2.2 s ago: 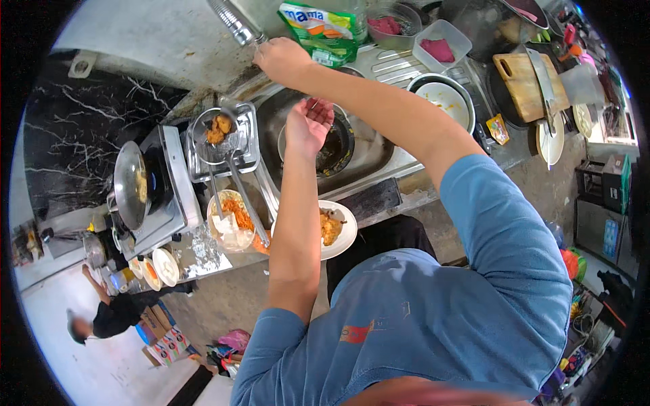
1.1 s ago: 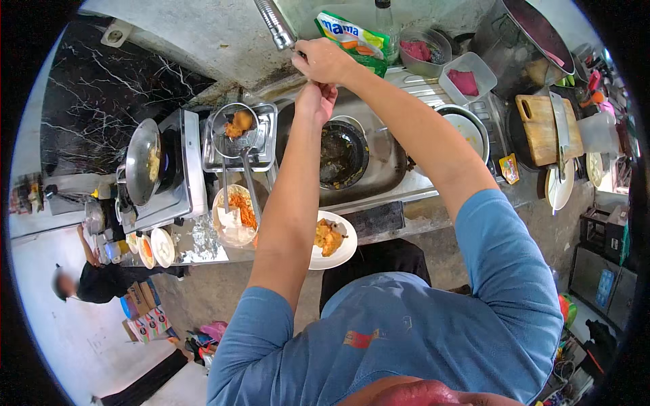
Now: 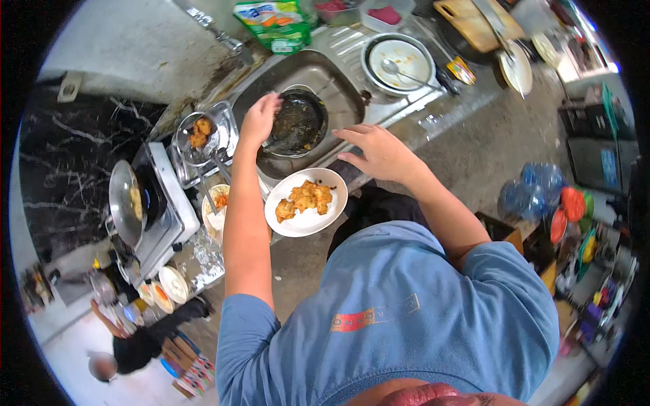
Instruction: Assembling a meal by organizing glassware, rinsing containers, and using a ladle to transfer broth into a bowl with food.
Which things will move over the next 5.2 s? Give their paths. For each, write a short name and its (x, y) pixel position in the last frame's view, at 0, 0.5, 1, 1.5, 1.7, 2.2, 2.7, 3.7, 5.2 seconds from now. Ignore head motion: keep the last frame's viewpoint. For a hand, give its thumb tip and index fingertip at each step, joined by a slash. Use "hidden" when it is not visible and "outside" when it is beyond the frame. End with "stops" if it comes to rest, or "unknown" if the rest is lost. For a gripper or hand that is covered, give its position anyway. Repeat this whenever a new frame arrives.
pink plastic ladle: outside outside outside outside outside outside outside hidden (539, 78)
left hand: (285, 102)/(280, 94) (376, 158)/(366, 132) (487, 213)/(479, 206) (492, 150)/(480, 139) (489, 137)/(477, 127) (474, 116)/(458, 111) (501, 111)/(485, 109) (510, 125)/(492, 122) (510, 139)/(496, 130)
right hand: (348, 156)/(340, 129) (409, 244)/(402, 229) (514, 158)/(516, 156) outside outside outside outside unknown

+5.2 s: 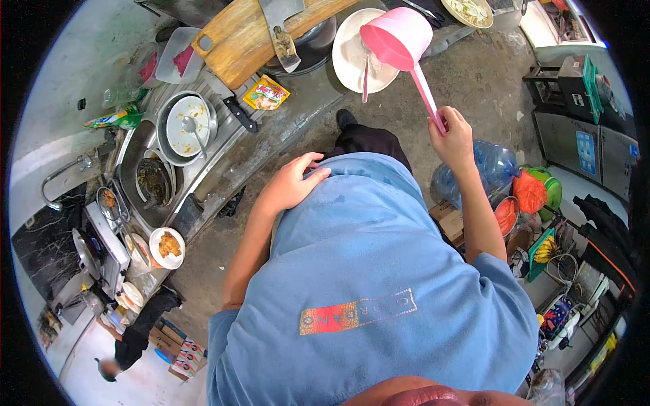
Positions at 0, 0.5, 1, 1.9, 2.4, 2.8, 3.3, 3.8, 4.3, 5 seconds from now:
pink plastic ladle: (408, 56) (407, 57) (428, 55) outside outside outside hidden (424, 57) (410, 58) (475, 50)
left hand: (327, 172)/(320, 157) (328, 179)/(321, 162) (331, 185)/(324, 166) (309, 160)/(296, 158) (314, 151)/(303, 151) (306, 148)/(294, 146) (308, 156)/(306, 156) (318, 169)/(309, 162) (317, 177)/(306, 170) (321, 178)/(314, 173)
right hand: (432, 118)/(440, 118) (427, 122)/(433, 120) (428, 119)/(434, 121) outside outside unknown

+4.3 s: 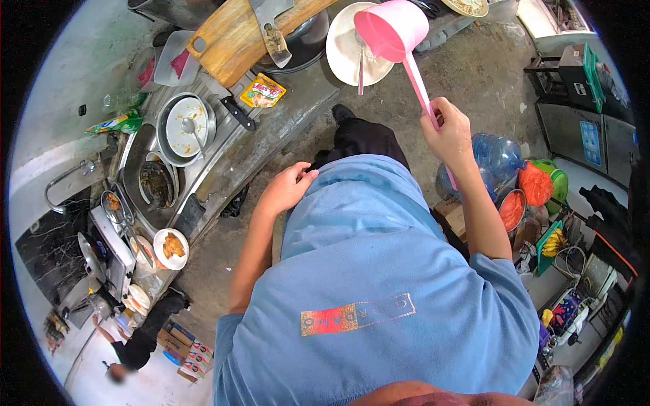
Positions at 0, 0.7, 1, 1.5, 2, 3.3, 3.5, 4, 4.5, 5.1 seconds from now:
pink plastic ladle: (403, 49) (465, 33) hidden outside hidden hidden hidden hidden hidden hidden
white oval bowl: (357, 47) (357, 47) (357, 47) (357, 47) (357, 47) (361, 44) (362, 42) (370, 42) (340, 152) (254, 315)
metal spoon: (361, 63) (361, 63) (361, 63) (361, 63) (361, 63) (380, 30) (375, 34) (386, 39) (354, 121) (242, 296)
left hand: (316, 173)/(306, 167) (320, 173)/(314, 169) (329, 162)/(325, 162) (348, 153)/(344, 154) (345, 117)/(334, 117) (335, 73)/(329, 81) (332, 70)/(326, 72) (334, 80)/(338, 77) (312, 182)/(316, 165) (264, 321)/(261, 304)
right hand: (425, 112)/(431, 109) (488, 92)/(480, 94) unknown

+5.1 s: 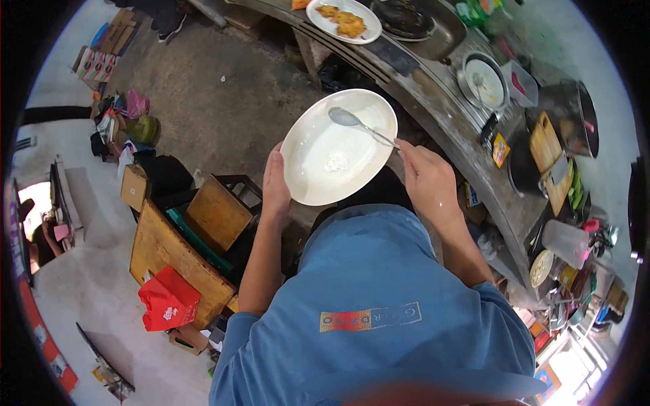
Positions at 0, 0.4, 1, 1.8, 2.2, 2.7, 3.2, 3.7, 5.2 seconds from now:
white oval bowl: (338, 147) (264, 64) (193, 12) outside outside outside outside stops
metal spoon: (366, 129) (284, 56) (206, 17) outside outside outside outside outside outside
left hand: (276, 149)/(292, 140) (213, 92)/(230, 83) (171, 34)/(185, 29) (167, 12)/(181, 8) (177, 5)/(192, 1) (177, 5)/(192, 1) (182, 5)/(196, 2) stops
right hand: (406, 157)/(401, 146) (328, 70)/(315, 57) (222, 14)/(218, 9) outside outside outside outside outside outside

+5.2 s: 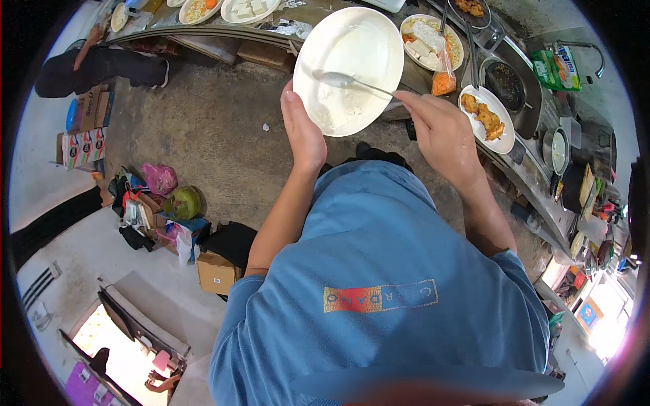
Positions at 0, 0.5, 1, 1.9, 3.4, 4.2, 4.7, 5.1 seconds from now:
white oval bowl: (348, 71) (342, 68) (327, 72) (328, 43) (360, 14) (365, 19) (372, 17) (371, 16)
metal spoon: (357, 84) (347, 107) (350, 91) (315, 53) (355, 23) (339, 19) (344, 20) (362, 23)
left hand: (286, 93)/(297, 78) (281, 92)/(293, 76) (268, 94)/(282, 79) (267, 49)/(285, 43) outside outside outside outside
right hand: (411, 114)/(400, 98) (402, 124)/(391, 110) (405, 115)/(395, 101) (364, 71)/(355, 60) (389, 45)/(388, 38) (377, 39)/(375, 34) (378, 49)/(377, 39) (385, 47)/(385, 36)

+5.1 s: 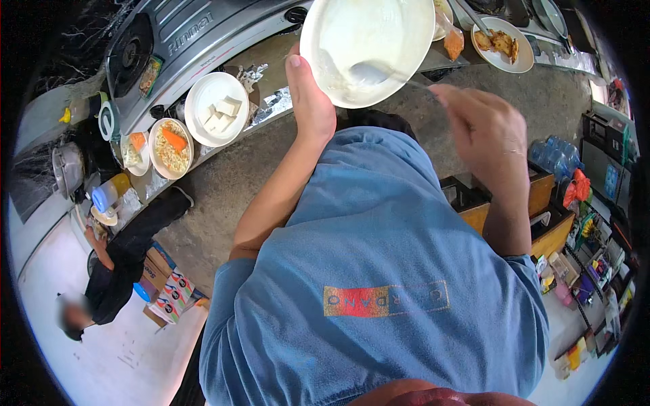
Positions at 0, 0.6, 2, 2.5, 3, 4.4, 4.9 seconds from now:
white oval bowl: (368, 43) (359, 40) (363, 39) (370, 43) (367, 41) (352, 38) (354, 40)
metal spoon: (395, 78) (414, 51) (399, 65) (399, 69) (385, 68) (396, 63) (403, 64)
left hand: (294, 56)/(312, 37) (286, 60)/(306, 39) (291, 64)/(304, 43) (301, 62)/(312, 43) (297, 63)/(309, 44) (288, 69)/(291, 46) (289, 69)/(298, 48)
right hand: (445, 102)/(433, 85) (469, 90)/(455, 72) (478, 92)/(459, 71) (476, 98)/(452, 77) (449, 95)/(437, 79) (470, 91)/(450, 72) (461, 96)/(449, 76)

